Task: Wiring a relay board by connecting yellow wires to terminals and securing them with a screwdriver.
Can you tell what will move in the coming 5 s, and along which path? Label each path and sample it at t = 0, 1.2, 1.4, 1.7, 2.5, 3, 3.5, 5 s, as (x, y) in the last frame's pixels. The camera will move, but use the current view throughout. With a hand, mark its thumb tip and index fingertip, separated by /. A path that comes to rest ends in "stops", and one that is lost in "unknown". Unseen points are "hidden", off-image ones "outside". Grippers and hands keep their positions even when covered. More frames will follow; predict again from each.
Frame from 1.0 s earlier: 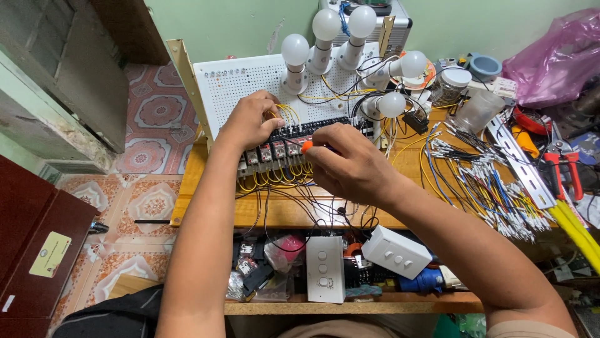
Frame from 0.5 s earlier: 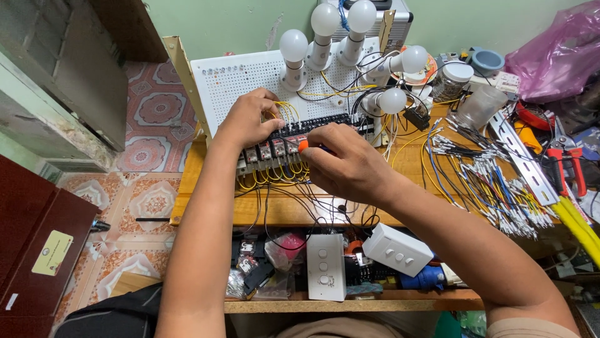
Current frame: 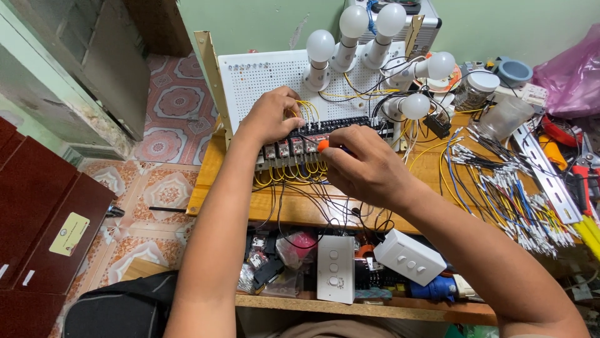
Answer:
orange and blue screwdriver: (323, 146) (316, 146) (322, 143) (319, 140) (310, 144) (334, 144) (442, 161) (468, 158)
short yellow wire: (304, 103) (303, 104) (303, 103) (303, 103) (303, 103) (292, 103) (276, 109) (294, 103)
left hand: (302, 121)/(299, 119) (302, 120)/(301, 118) (302, 120)/(301, 118) (302, 119)/(301, 118) (303, 120)/(300, 117) (301, 86)/(300, 95) (282, 87)/(285, 92) (291, 94)/(287, 99)
right hand: (329, 158)/(324, 158) (315, 164)/(311, 149) (308, 163)/(313, 149) (309, 159)/(307, 138) (316, 158)/(302, 144) (337, 153)/(342, 143) (468, 155)/(475, 152) (495, 152)/(488, 158)

